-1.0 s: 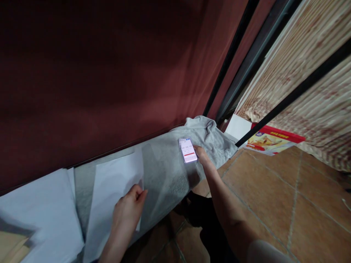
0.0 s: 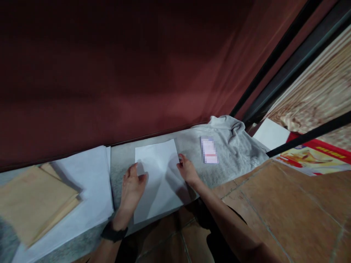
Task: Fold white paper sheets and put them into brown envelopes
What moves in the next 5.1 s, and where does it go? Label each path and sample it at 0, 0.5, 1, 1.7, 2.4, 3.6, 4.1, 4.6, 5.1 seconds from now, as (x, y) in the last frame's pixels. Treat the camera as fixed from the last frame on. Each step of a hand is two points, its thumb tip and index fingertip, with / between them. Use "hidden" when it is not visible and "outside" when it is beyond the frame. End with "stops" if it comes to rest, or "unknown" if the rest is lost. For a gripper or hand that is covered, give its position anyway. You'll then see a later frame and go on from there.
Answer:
left hand: (144, 173)/(139, 164) (135, 171)/(136, 160) (161, 176)/(160, 162) (162, 177)/(156, 164) (161, 162)/(161, 152) (155, 180)/(148, 166) (156, 194)/(151, 179) (157, 208)/(161, 190) (148, 204)/(157, 195)
right hand: (179, 165)/(176, 155) (179, 160)/(177, 152) (158, 171)/(157, 161) (164, 171)/(164, 160) (157, 172)/(156, 159) (167, 172)/(170, 159) (180, 174)/(179, 162) (184, 193)/(179, 171) (189, 198)/(179, 176)

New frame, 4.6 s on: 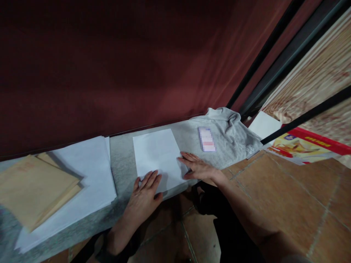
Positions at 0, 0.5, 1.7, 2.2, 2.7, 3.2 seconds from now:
left hand: (157, 193)/(161, 177) (149, 189)/(157, 181) (144, 170)/(144, 170) (141, 173)/(137, 162) (164, 169)/(164, 155) (151, 166)/(146, 155)
right hand: (183, 179)/(178, 159) (188, 183)/(178, 164) (182, 157)/(184, 161) (183, 158)/(182, 152) (154, 162)/(152, 153) (163, 159)/(165, 147)

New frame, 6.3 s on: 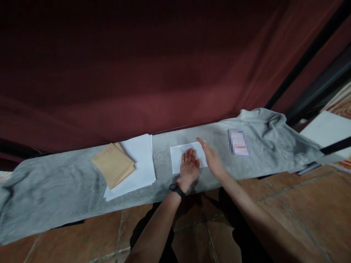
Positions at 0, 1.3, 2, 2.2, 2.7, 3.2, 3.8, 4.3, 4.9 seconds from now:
white paper sheet: (189, 156) (191, 156) (190, 156) (190, 157) (189, 157) (189, 157) (191, 155) (196, 145) (187, 156)
left hand: (196, 162)/(194, 152) (192, 170)/(192, 158) (184, 168)/(180, 156) (191, 161)/(190, 151) (185, 157)/(181, 148) (177, 159)/(171, 151) (177, 154)/(171, 145) (187, 157)/(180, 148) (176, 163)/(172, 150)
right hand: (199, 148)/(194, 142) (192, 168)/(191, 156) (202, 161)/(205, 151) (192, 157)/(192, 150) (193, 154)/(195, 145) (201, 155)/(205, 146) (188, 169)/(187, 156) unknown

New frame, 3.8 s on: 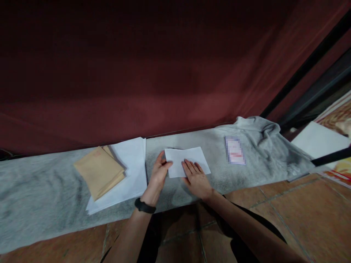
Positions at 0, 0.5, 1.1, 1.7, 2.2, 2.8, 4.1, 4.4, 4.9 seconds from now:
white paper sheet: (186, 162) (193, 153) (183, 163) stops
left hand: (172, 162)/(166, 151) (183, 166)/(175, 154) (171, 170)/(166, 156) (190, 173)/(184, 161) (174, 172)/(167, 162) (187, 166)/(188, 155) (187, 180)/(182, 166) (186, 183)/(176, 169) (187, 186)/(187, 171)

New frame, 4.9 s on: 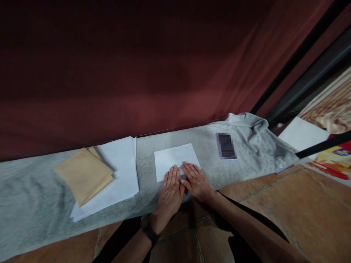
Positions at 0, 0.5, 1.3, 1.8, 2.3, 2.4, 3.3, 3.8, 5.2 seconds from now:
left hand: (180, 184)/(180, 169) (175, 183)/(170, 169) (170, 164)/(166, 154) (168, 163)/(162, 154) (176, 170)/(170, 159) (175, 171)/(168, 160) (180, 177)/(177, 164) (174, 178)/(173, 167) (163, 168)/(157, 159)
right hand: (183, 181)/(182, 167) (189, 175)/(191, 163) (180, 159)/(181, 150) (186, 157)/(189, 148) (182, 165)/(185, 153) (183, 165)/(187, 152) (180, 174)/(180, 161) (184, 173)/(186, 159) (185, 159)/(190, 149)

